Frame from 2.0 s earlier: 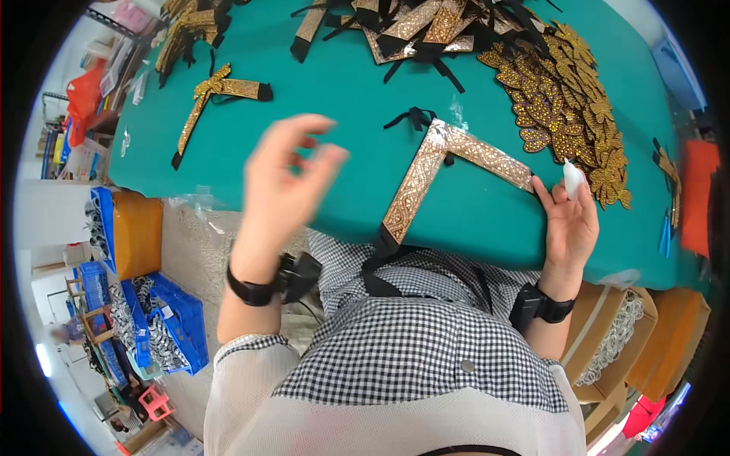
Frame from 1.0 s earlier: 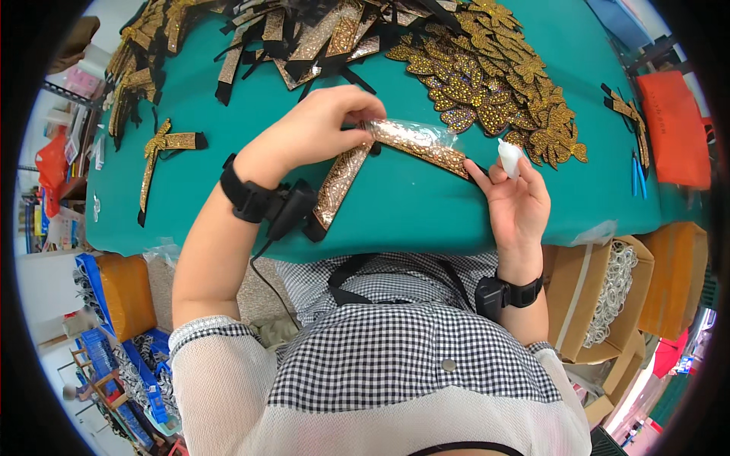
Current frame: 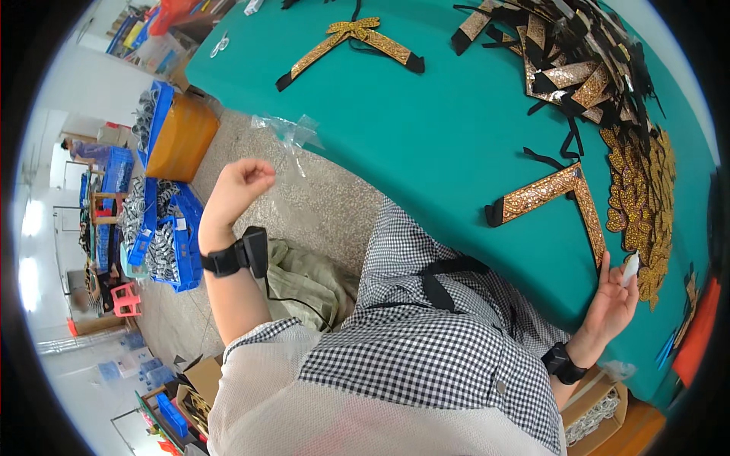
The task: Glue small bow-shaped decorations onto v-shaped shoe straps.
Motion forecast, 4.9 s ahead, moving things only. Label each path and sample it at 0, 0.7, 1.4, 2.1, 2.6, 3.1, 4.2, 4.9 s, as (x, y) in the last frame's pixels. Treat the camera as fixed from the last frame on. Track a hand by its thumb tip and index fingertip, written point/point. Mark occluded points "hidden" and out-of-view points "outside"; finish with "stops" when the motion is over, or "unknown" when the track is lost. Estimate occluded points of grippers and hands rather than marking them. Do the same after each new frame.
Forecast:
small white glue bottle: (630, 269) (634, 281) (633, 293) (633, 289) (620, 248) (614, 272) (603, 202) (604, 200)
gold rhinestone bow: hidden hidden (622, 191) (603, 186) (546, 192) (544, 218) (549, 208) (560, 214)
clear protective film: (292, 154) (287, 140) hidden hidden hidden hidden hidden hidden
left hand: (272, 179)/(270, 173) (271, 121)/(249, 107) (621, 192)/(629, 181) (592, 168)/(606, 170) (531, 202)/(546, 190) (526, 200)/(546, 183) (538, 182)/(553, 169) (551, 186)/(558, 178)
right hand: (634, 276)/(630, 260) (637, 290)/(637, 275) (639, 304)/(642, 287) (639, 301)/(641, 283) (632, 259)/(629, 243) (628, 281)/(625, 266) (614, 205)/(616, 194) (611, 205)/(616, 191)

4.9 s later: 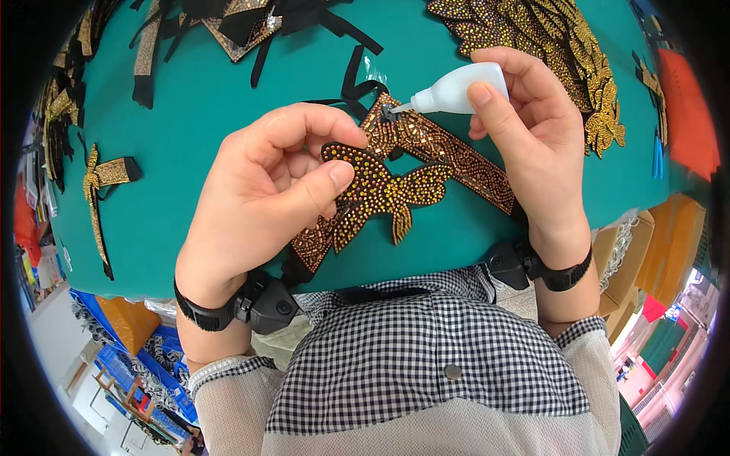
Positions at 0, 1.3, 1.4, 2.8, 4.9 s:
small white glue bottle: (462, 89) (464, 93) (463, 92) (527, 112) hidden
gold rhinestone bow: (391, 192) (390, 167) (389, 167) (394, 148) (391, 103)
left hand: (344, 167)/(351, 137) (345, 155)/(338, 132) (345, 154)/(339, 133) (349, 136)/(343, 113) (384, 161)/(400, 118)
right hand: (480, 91)/(476, 58) (479, 93)/(474, 57) (480, 92)/(475, 57) (558, 121)/(540, 94) unknown

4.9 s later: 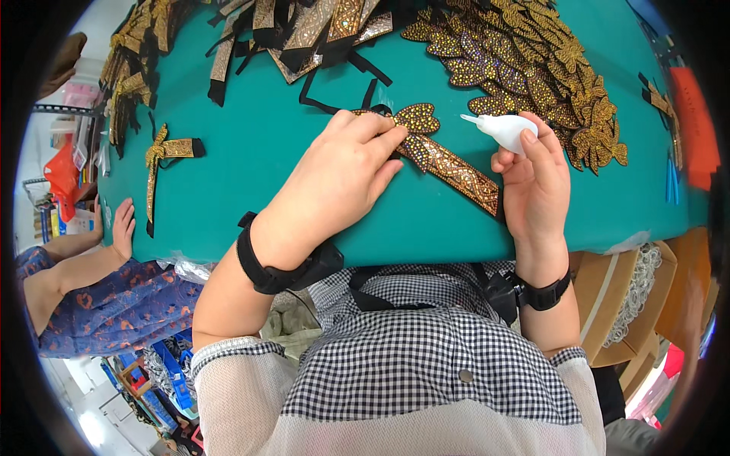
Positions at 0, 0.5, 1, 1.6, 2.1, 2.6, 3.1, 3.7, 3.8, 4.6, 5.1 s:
small white glue bottle: hidden (509, 129) (489, 127) (474, 118) (543, 116) (551, 125) (550, 123) (555, 127) (556, 126) (551, 126) (549, 128)
gold V-shaped shoe strap: (424, 153) (424, 153) (424, 153) (424, 153) (394, 138) (339, 163) (318, 170) (187, 139) (136, 143) (153, 155) (153, 152)
gold rhinestone bow: (399, 122) (401, 122) (407, 127) (428, 130) (392, 120) (331, 142) (311, 146) (173, 125) (122, 137) (147, 149) (148, 147)
left hand: (392, 166)/(406, 133) (415, 190)/(404, 133) (407, 182)/(405, 129) (385, 186)/(391, 130) (355, 185)/(340, 156) (302, 210)/(277, 183) (293, 219)/(265, 190) (199, 188)/(176, 169) (152, 182)/(136, 168) (159, 182)/(147, 174) (163, 181)/(148, 173)

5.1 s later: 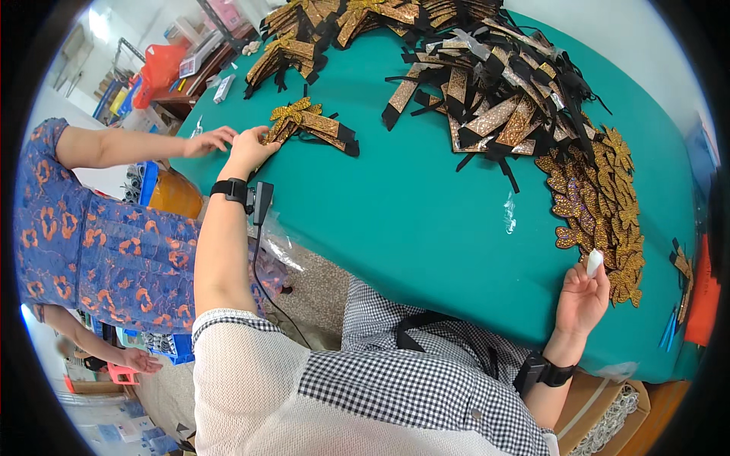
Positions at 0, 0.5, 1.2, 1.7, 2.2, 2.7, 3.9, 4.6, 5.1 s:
small white glue bottle: (594, 262) (591, 261) (586, 262) (582, 260) (579, 260) (583, 261) (581, 256) (574, 252) (559, 222)
gold V-shaped shoe strap: hidden (516, 120) (516, 120) (516, 116) (513, 103) (519, 184) (515, 221) (512, 246) (505, 269)
clear protective film: hidden hidden hidden hidden hidden hidden (513, 218) (511, 242) (502, 267)
left hand: (278, 147)/(266, 130) (275, 144)/(267, 130) (279, 144)/(266, 121) (511, 144)/(487, 126) (496, 133)/(476, 103) (468, 250)/(456, 228) (481, 226)/(474, 213) (482, 258)/(493, 249) (487, 290)/(490, 277)
right hand: (603, 267)/(598, 250) (602, 265)/(596, 248) (600, 267)/(596, 251) (595, 265)/(592, 249) (594, 265)/(590, 251) (598, 268)/(595, 252) (595, 261)/(589, 246) (588, 257)/(581, 240) (569, 228)/(559, 214)

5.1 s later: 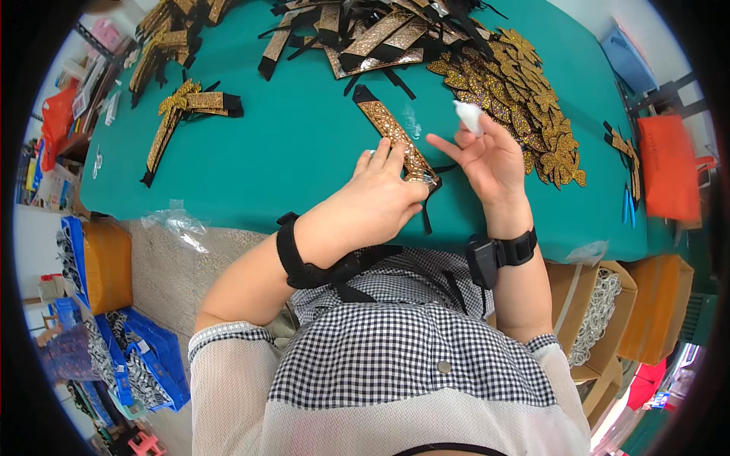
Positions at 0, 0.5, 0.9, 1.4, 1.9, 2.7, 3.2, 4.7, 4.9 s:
small white glue bottle: (469, 116) (453, 132) (457, 128) (464, 133) (521, 142) (520, 177) (499, 194) (553, 175) (556, 172)
gold V-shaped shoe strap: (424, 178) (430, 182) (438, 176) (438, 180) (424, 184) (416, 155) (434, 185) (408, 134) (433, 163)
clear protective film: (422, 178) (425, 225) (203, 238) (176, 230) hidden hidden hidden hidden hidden
left hand: (414, 206)/(413, 192) (410, 256)/(405, 252) (189, 245)/(181, 260) (163, 221)/(129, 219) (395, 188)/(421, 161) (413, 167)/(414, 142) (434, 194)/(437, 175) (404, 138)/(391, 126) (434, 117)/(427, 108)
right hand: (482, 118)/(466, 109) (470, 131)/(453, 121) (471, 126)/(454, 118) (481, 132)/(463, 120) (535, 147)/(519, 135) (538, 178)/(527, 160) (517, 183)/(495, 169) (564, 174)/(556, 160) (565, 173)/(558, 158)

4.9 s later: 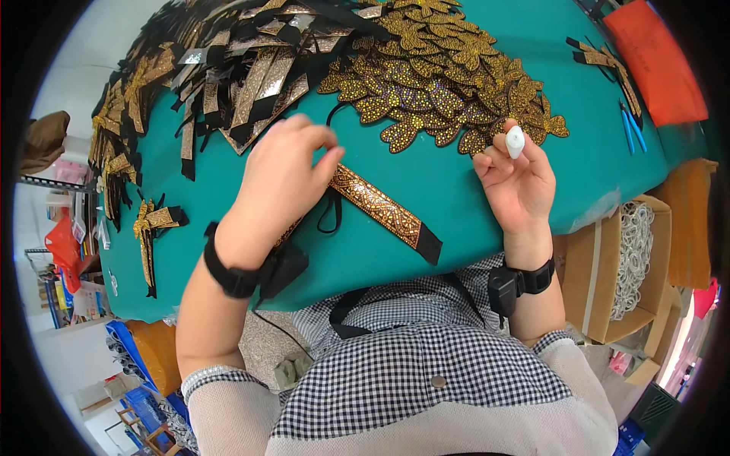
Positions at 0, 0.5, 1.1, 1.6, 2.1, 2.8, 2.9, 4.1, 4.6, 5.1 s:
small white glue bottle: (514, 141) (512, 144) (511, 139) (520, 137) (526, 137) (388, 149) (393, 153) (372, 153) (366, 153) (366, 155)
gold rhinestone bow: (390, 120) (387, 116) (411, 152) (411, 152) (411, 152) hidden hidden hidden hidden hidden
gold rhinestone bow: hidden hidden (442, 108) (455, 106) (417, 121) (327, 237) (331, 236) (330, 227) stops
left hand: (335, 150)/(326, 143) (369, 123)/(364, 106) (401, 132)/(430, 121) (421, 130)/(425, 128) (371, 131)/(374, 110) (314, 226)/(317, 211) (317, 227)/(321, 209) (305, 229)/(308, 207) stops
right hand: (528, 137)/(510, 122) (526, 138)/(509, 123) (525, 134)/(507, 120) (529, 132)/(514, 118) (534, 139)/(519, 121) (400, 135)/(396, 123) (404, 138)/(399, 125) (378, 146)/(376, 124) (372, 149)/(370, 128) (373, 151)/(370, 125)

